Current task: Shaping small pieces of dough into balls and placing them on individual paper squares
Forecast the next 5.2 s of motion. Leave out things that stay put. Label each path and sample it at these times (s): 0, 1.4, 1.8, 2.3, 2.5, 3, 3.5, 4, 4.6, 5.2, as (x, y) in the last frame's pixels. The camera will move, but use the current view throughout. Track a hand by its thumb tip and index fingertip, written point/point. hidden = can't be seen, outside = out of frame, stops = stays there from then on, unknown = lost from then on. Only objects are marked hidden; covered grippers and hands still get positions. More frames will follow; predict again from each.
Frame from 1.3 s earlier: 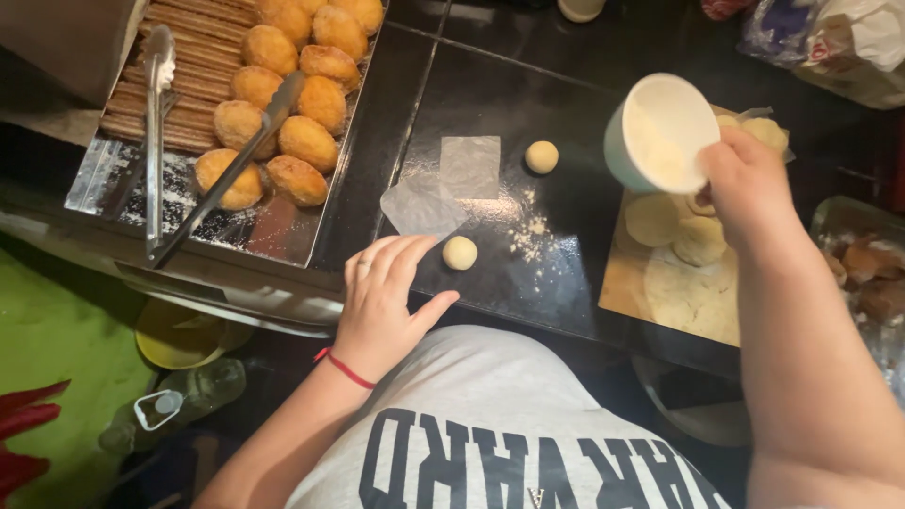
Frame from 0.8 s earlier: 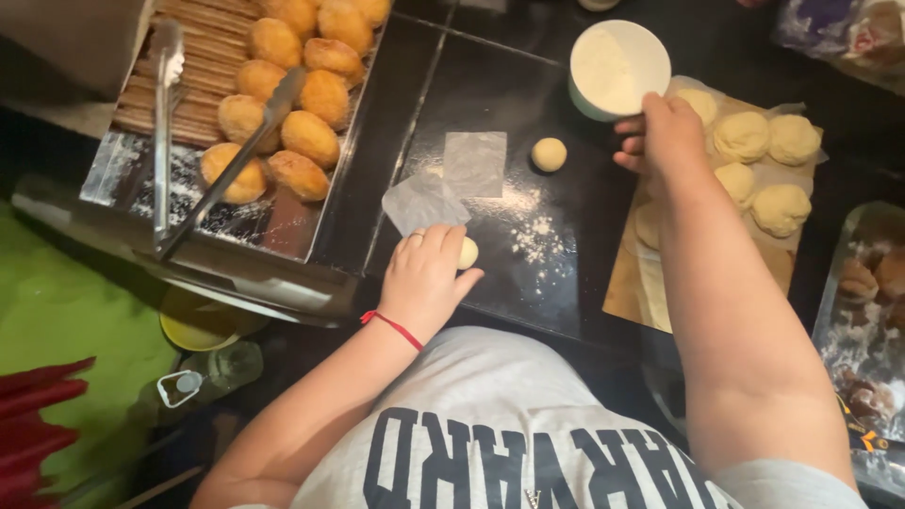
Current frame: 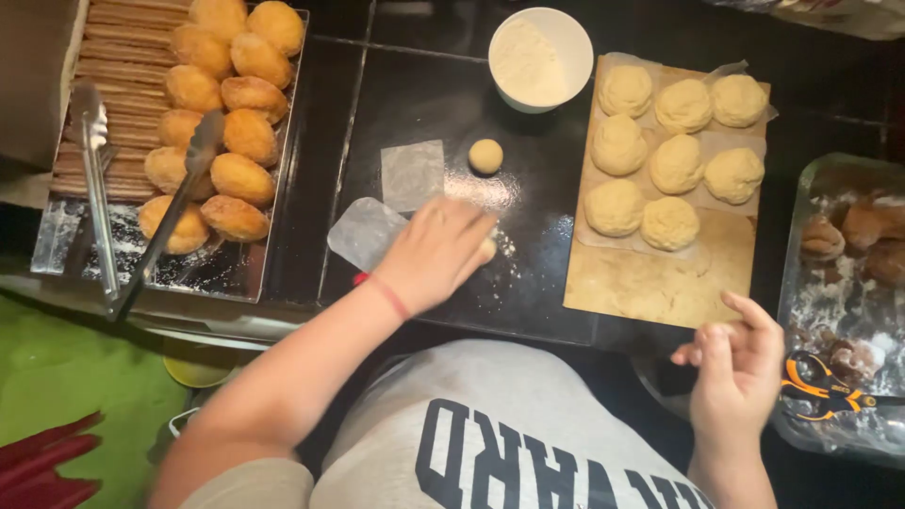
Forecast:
small smooth dough ball: (482, 249) (499, 245) (485, 246) (468, 248) (461, 248) (462, 249) (472, 252) (448, 235) (417, 181) (410, 174)
small smooth dough ball: (485, 156) (485, 156) (485, 156) (485, 156) (485, 156) (485, 156) (485, 156) (485, 156) (485, 156) (519, 165)
left hand: (492, 255)/(484, 243) (510, 255)/(497, 231) (541, 298)/(539, 291) (521, 282)/(537, 266) (469, 261)/(476, 230) (471, 275)/(473, 225) (476, 272)/(477, 236) (440, 229)/(449, 218) (425, 204)/(417, 164) (382, 252)/(371, 220)
right hand: (716, 329)/(731, 302) (720, 354)/(735, 326) (725, 359)/(736, 331) (722, 363)/(729, 336) (720, 363)/(728, 335) (704, 363)/(711, 334) (668, 346)/(671, 317) (649, 328)/(652, 301) (513, 220)/(513, 184) (504, 184)/(509, 146)

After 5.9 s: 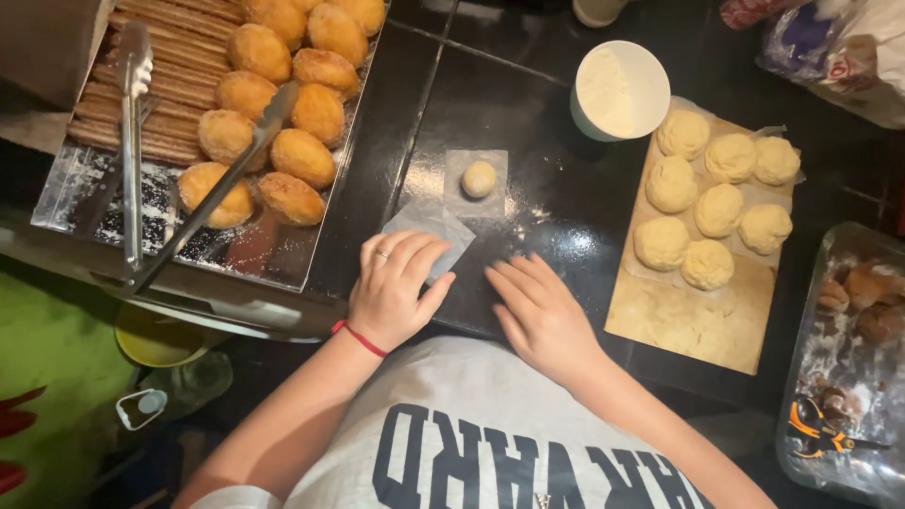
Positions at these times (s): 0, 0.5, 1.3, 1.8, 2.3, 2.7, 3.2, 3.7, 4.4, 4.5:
small smooth dough ball: hidden hidden (568, 243) (562, 242) (565, 266) (557, 265) (568, 290) (522, 282) (438, 239) (434, 233)
left hand: (451, 276)/(448, 246) (451, 284)/(449, 254) (445, 285)/(445, 255) (442, 283)/(442, 254) (443, 282)/(443, 255) (458, 278)/(461, 252) (550, 308)/(559, 275) (512, 308)/(532, 264) (448, 260)/(448, 225) (442, 260)/(443, 218)
right hand: (498, 300)/(493, 265) (489, 307)/(484, 274) (550, 243)/(571, 213) (547, 242)/(560, 213) (560, 275)/(560, 241) (535, 275)/(550, 232) (626, 334)/(652, 292) (664, 364)/(688, 330) (694, 346)/(710, 315) (694, 345)/(708, 312)

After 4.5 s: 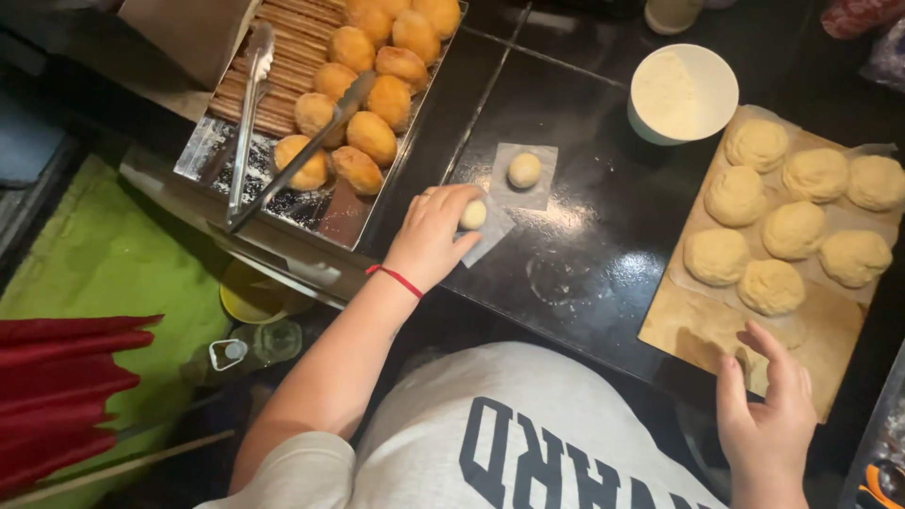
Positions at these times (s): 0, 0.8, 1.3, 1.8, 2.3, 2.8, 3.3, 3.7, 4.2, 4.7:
pale piece of dough: (771, 287) (771, 287) (766, 284) (758, 322) (798, 347) (745, 336) (752, 338) (759, 340) (767, 342) (767, 342)
translucent paper square: hidden hidden hidden (731, 324) (810, 334) (705, 303) (640, 222) (601, 272) (598, 281) (598, 282)
left hand: (476, 239)/(481, 199) (473, 241)/(474, 209) (516, 256)/(521, 205) (709, 323)/(759, 293) (746, 355)/(759, 307) (677, 280)/(676, 280) (619, 210)/(614, 216) (572, 252)/(566, 258) (568, 264)/(557, 269) (566, 264)/(556, 265)
right hand: (732, 362)/(753, 327) (744, 354)/(762, 321) (750, 309)/(791, 278) (742, 335)/(786, 309) (778, 358)/(847, 331) (783, 350)/(780, 317) (744, 351)/(796, 325) (707, 327)/(719, 294) (578, 314)/(580, 270) (581, 325)/(585, 279)

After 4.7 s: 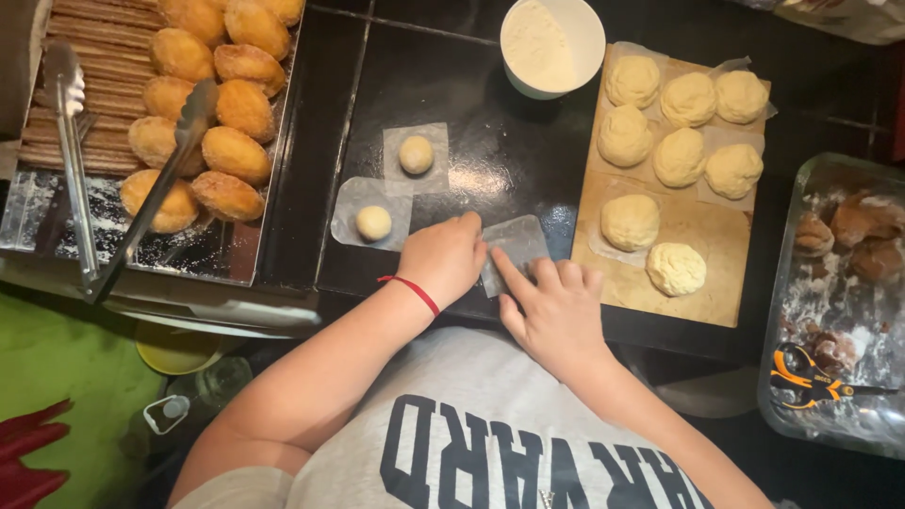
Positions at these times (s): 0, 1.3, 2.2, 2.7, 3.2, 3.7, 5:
pale piece of dough: (676, 269) (676, 269) (676, 269) (676, 269) (676, 269) (676, 269) (702, 344)
translucent paper square: (513, 253) (514, 256) (523, 263) (523, 255) (527, 256) (528, 252) (719, 255)
left hand: (480, 242)/(471, 245) (477, 246)/(469, 247) (497, 250)/(486, 252) (509, 248)/(498, 250) (514, 245)/(504, 247) (515, 242)/(502, 243) (766, 237)/(790, 205)
right hand: (507, 301)/(500, 254) (598, 302)/(610, 263) (592, 292)/(596, 253) (553, 285)/(551, 248) (581, 289)/(583, 264) (582, 291)/(593, 271) (751, 368)/(757, 351)

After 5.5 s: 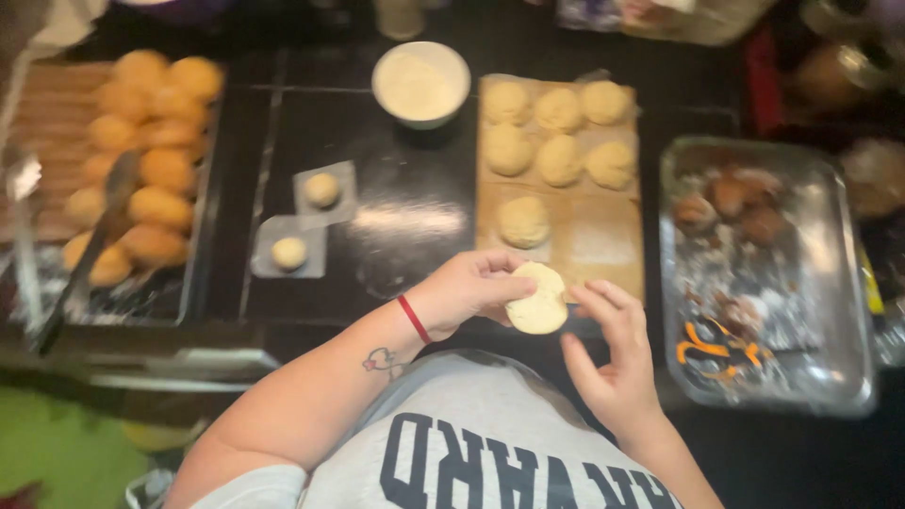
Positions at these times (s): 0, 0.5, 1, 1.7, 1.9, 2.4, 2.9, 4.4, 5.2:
pale piece of dough: (536, 298) (440, 308) (396, 302) (376, 298) (373, 298) (381, 278) (383, 284) (438, 289) (439, 310)
left hand: (535, 287)/(536, 280) (426, 282)/(443, 281) (407, 319)/(411, 276) (382, 299)/(395, 272) (374, 290)/(389, 271) (378, 288)/(392, 269) (392, 280)/(394, 258) (444, 281)/(450, 271) (438, 277)/(459, 273)
right hand: (570, 333)/(579, 292) (459, 319)/(445, 311) (411, 335)/(408, 309) (391, 314)/(385, 285) (392, 309)/(377, 284) (404, 308)/(405, 285) (416, 291)/(404, 269) (449, 317)/(465, 265) (450, 319)/(445, 291)

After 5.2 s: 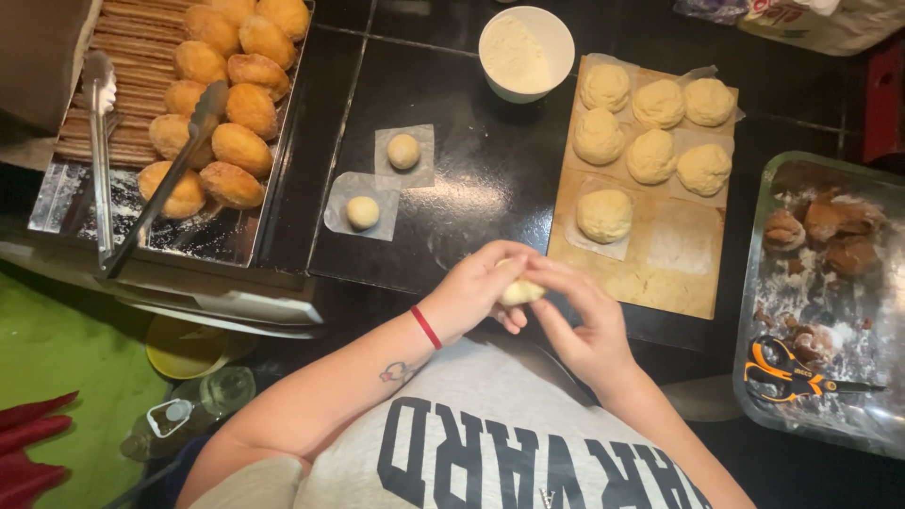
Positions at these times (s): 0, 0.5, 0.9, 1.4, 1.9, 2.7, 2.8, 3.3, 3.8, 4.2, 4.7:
pale piece of dough: (519, 290) (524, 261) (511, 280) (507, 281) (506, 282) (484, 246) (484, 249) (479, 251) (519, 243) hidden hidden
left hand: (518, 255)/(536, 255) (533, 270)/(530, 242) (522, 268)/(536, 246) (518, 260)/(532, 262) (515, 251)/(531, 261) (507, 241)/(513, 250) (502, 240)/(513, 249) (500, 259)/(517, 218) (377, 217)/(404, 153) (342, 235)/(380, 199) (392, 247)/(407, 225)
right hand: (534, 301)/(534, 272) (541, 283)/(544, 264) (510, 311)/(527, 267) (511, 315)/(529, 280) (516, 297)/(531, 272) (514, 280)/(505, 246) (502, 277)/(491, 246) (501, 263)/(478, 264) (515, 264)/(522, 225) (463, 228)/(471, 197) (418, 221)/(427, 180)

